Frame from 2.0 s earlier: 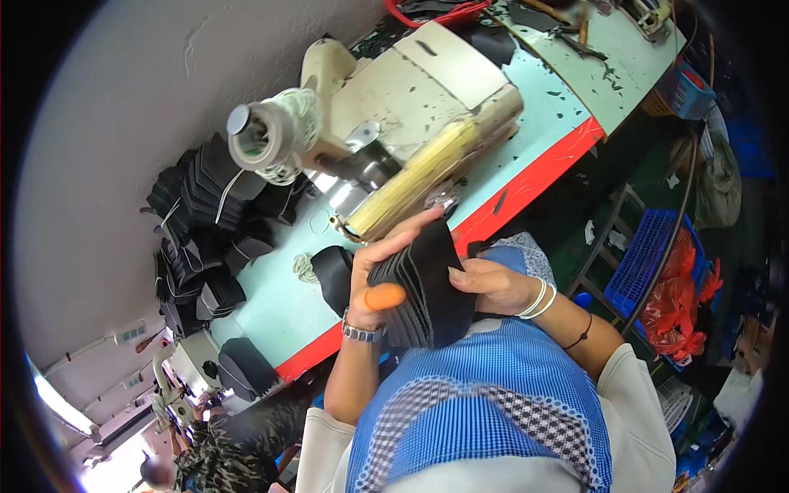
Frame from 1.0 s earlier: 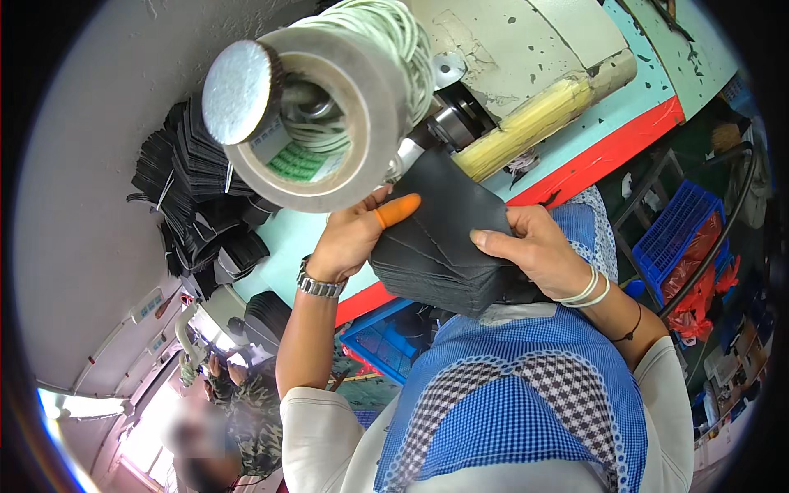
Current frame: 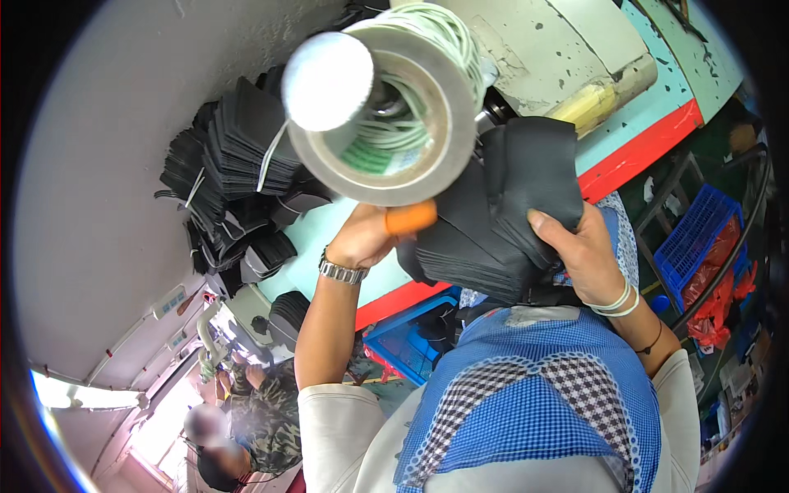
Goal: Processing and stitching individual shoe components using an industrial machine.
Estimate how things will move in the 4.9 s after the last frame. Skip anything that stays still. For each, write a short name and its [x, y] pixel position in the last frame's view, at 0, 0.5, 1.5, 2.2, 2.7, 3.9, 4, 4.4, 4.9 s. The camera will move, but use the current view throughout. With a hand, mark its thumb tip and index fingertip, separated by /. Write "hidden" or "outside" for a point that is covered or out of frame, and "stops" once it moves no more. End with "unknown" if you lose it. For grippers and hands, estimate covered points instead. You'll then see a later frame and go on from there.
thick stack of black leather pieces: [493, 216] [495, 210] [497, 208] [505, 212] [511, 209] [528, 193] [534, 187] [557, 173] [562, 252]
left hand: [425, 192]/[434, 186] [427, 192]/[432, 196] [430, 188]/[437, 195] [422, 190]/[436, 190] [432, 185]/[441, 190] [446, 185]/[452, 186] [448, 200]/[457, 201] [461, 179]/[480, 191] [568, 256]/[571, 199]
right hand: [534, 219]/[522, 210] [535, 217]/[522, 206] [543, 217]/[535, 194] [539, 212]/[547, 179] [545, 204]/[563, 173] [555, 204]/[573, 174] [552, 202]/[572, 169] [571, 203]/[583, 168] [609, 235]/[632, 192]

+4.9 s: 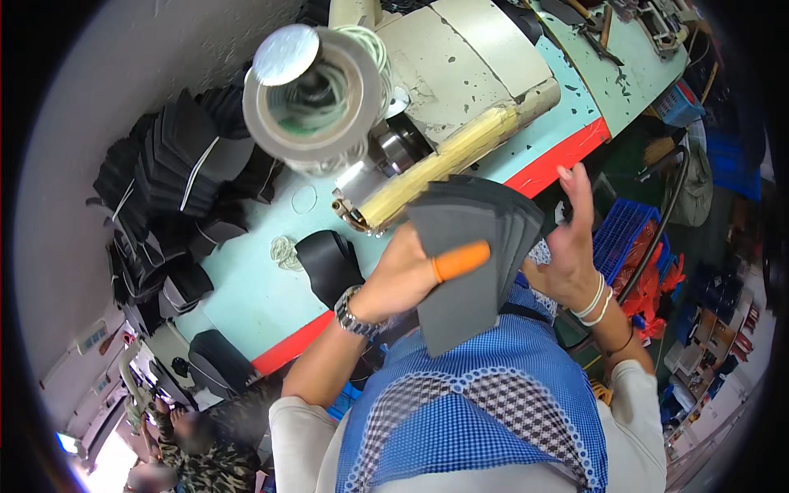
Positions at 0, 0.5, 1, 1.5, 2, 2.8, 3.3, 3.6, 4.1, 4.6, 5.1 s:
thick stack of black leather pieces: [471, 253] [434, 303] [407, 242] [416, 228] [419, 226] [404, 214] [413, 203] [411, 199] [417, 224] [417, 236] [404, 254]
left hand: [477, 251]/[475, 206] [364, 293]/[424, 210] [360, 257]/[367, 207] [347, 223]/[361, 222] [345, 216]/[360, 219] [333, 224]/[344, 222] [348, 200]/[365, 201] [358, 198]/[372, 200] [369, 207]/[377, 198] [357, 216]/[369, 212] [361, 228]/[366, 218]
right hand: [516, 233]/[532, 188] [467, 285]/[421, 278] [451, 250]/[429, 238] [450, 212]/[437, 213] [452, 207]/[442, 203] [445, 193]/[433, 191] [455, 177]/[444, 178] [447, 179]/[435, 178] [453, 178]/[441, 170] [448, 182]/[438, 174] [506, 133]/[496, 99]

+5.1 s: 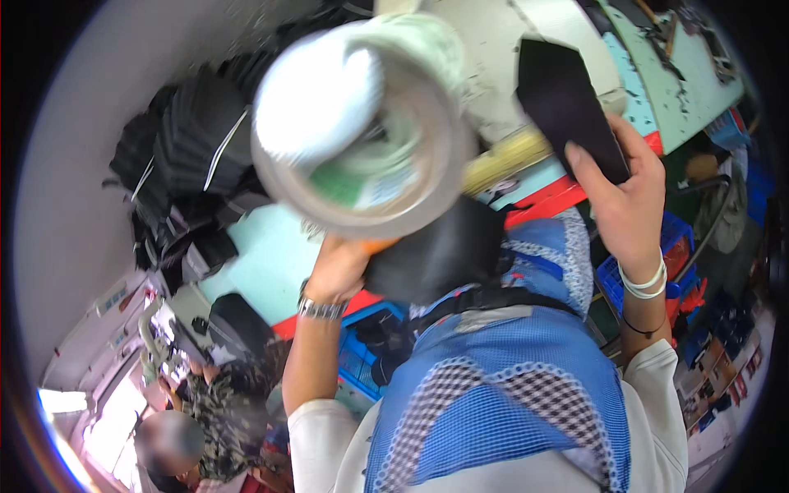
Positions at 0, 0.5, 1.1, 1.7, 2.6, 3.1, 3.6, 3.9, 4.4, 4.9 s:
thick stack of black leather pieces: [438, 253] [448, 263] [453, 237] [464, 233] [450, 257] [451, 256] [454, 253] [462, 252] [494, 248] [495, 235]
small stack of black leather pieces: [567, 105] [566, 75] stops
left hand: [396, 221]/[402, 207] [408, 254]/[406, 221] [396, 213]/[406, 193] [380, 206]/[395, 200] [368, 203]/[386, 195] [389, 210]/[403, 202] [386, 212]/[402, 205] [394, 203]/[411, 212] [380, 209]/[400, 213] [395, 207]/[405, 209]
right hand: [569, 152]/[564, 111] [489, 257]/[476, 210] [485, 220]/[475, 208] [497, 211]/[487, 192] [495, 205]/[488, 183] [506, 201]/[499, 178] [511, 197]/[507, 173] [514, 195]/[512, 169] [510, 194]/[509, 166] [518, 191]/[519, 161]

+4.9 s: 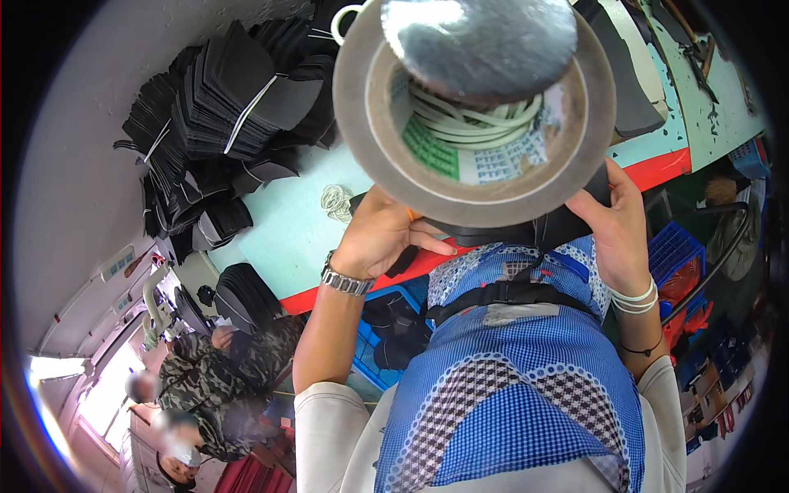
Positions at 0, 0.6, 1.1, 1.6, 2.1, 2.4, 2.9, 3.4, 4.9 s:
thick stack of black leather pieces: [530, 230] [509, 217] [517, 200] [566, 194] [379, 279] [384, 275] [485, 301] [574, 283] [599, 251]
left hand: [428, 190]/[438, 192] [413, 178]/[429, 174] [432, 186]/[441, 193] [478, 184]/[479, 195] [381, 347]/[362, 266] [382, 323]/[362, 263] [491, 342]/[491, 300] [582, 316]/[575, 274] [606, 269]/[597, 234]
right hand: [560, 188]/[562, 157] [561, 186]/[562, 153] [565, 181]/[562, 150] [577, 192]/[572, 160] [561, 259]/[548, 247] [594, 370]/[590, 354] [587, 355]/[585, 341] [634, 326]/[631, 322] [657, 321]/[664, 318]

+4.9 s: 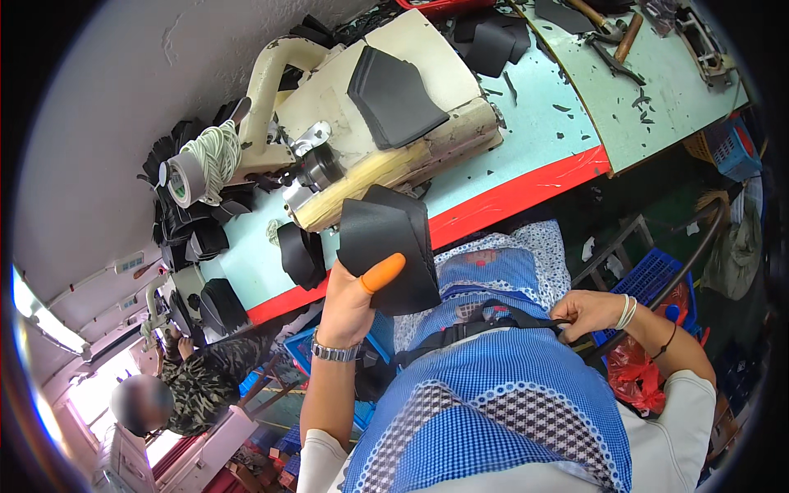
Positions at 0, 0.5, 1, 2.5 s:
thick stack of black leather pieces: [388, 246] [394, 247] [370, 262] [317, 247]
left hand: [393, 261]/[392, 234] [394, 267]/[390, 232] [362, 288]/[387, 240] [305, 228]/[311, 223]
right hand: [558, 340]/[571, 337] [555, 315]/[549, 290] [411, 130]/[374, 111] [334, 270]/[355, 232]

